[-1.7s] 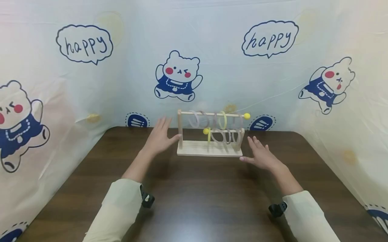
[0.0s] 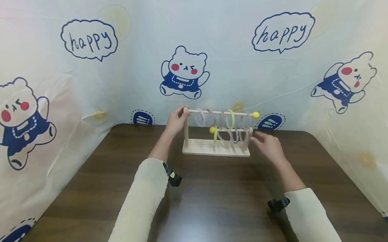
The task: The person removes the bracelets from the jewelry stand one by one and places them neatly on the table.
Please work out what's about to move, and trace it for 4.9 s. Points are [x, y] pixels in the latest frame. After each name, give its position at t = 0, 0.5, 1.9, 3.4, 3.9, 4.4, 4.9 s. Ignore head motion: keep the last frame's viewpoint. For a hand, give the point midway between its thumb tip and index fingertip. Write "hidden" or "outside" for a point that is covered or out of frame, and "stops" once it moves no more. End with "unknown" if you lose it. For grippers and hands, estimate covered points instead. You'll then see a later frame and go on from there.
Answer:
translucent gray-purple bracelet: [246, 120] [246, 120] [248, 120] [265, 115] [264, 112] [246, 118] [226, 127]
right hand: [249, 135] [245, 121] [246, 121] [262, 118] [263, 116] [247, 121] [227, 129]

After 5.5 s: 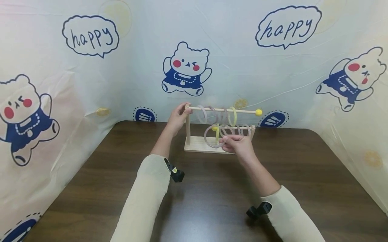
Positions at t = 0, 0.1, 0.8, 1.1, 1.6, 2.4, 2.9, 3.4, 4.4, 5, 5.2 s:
translucent gray-purple bracelet: [214, 136] [213, 138] [204, 151] [202, 154] [200, 157] [200, 165] [198, 166] stops
right hand: [217, 138] [216, 139] [206, 151] [204, 153] [201, 156] [200, 162] [199, 164] [200, 167] [201, 168] [206, 161] [210, 154]

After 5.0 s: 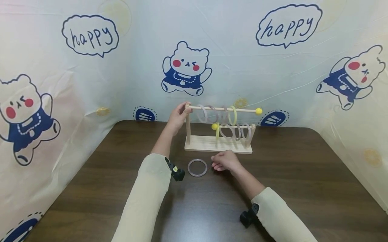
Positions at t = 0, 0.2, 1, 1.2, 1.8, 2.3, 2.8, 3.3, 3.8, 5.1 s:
yellow-green bracelet: [232, 115] [232, 115] [232, 115] [232, 115] [232, 115] [232, 115] [233, 116] [234, 117] [235, 115] [241, 114]
right hand: [206, 160] [211, 153] [230, 126] [231, 124] [227, 121] [227, 121] [229, 121] [229, 120] [230, 119] [236, 119]

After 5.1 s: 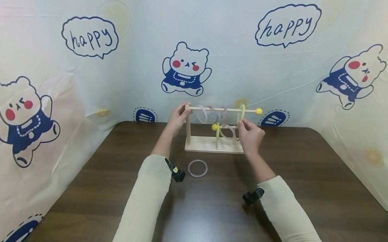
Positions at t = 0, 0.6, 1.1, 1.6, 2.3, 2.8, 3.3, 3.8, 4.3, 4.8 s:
yellow-green bracelet: [241, 114] [245, 114] [248, 113] [253, 113] [262, 112] [269, 110] [262, 107] [250, 113] [242, 118] [236, 125]
right hand: [236, 119] [239, 118] [243, 117] [246, 117] [255, 116] [263, 115] [260, 114] [252, 117] [245, 122] [238, 128]

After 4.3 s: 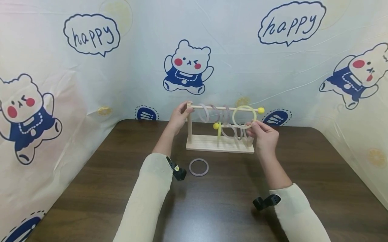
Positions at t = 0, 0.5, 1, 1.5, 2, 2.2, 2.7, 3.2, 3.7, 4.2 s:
yellow-green bracelet: [244, 117] [238, 123] [232, 131] [228, 139] [225, 145] [225, 148] [223, 155] [222, 162] [221, 164] [221, 167]
right hand: [246, 121] [240, 127] [235, 134] [231, 140] [229, 145] [229, 147] [225, 152] [223, 157] [223, 160] [224, 165]

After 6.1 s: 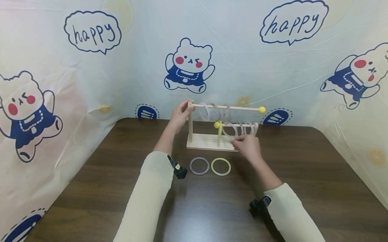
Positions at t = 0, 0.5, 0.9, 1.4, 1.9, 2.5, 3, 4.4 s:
translucent dusty pink bracelet: [227, 114] [227, 114] [227, 114] [227, 114] [228, 114] [228, 114] [229, 114] [236, 114]
right hand: [227, 142] [228, 126] [227, 121] [224, 117] [226, 116] [227, 116] [228, 116] [234, 115]

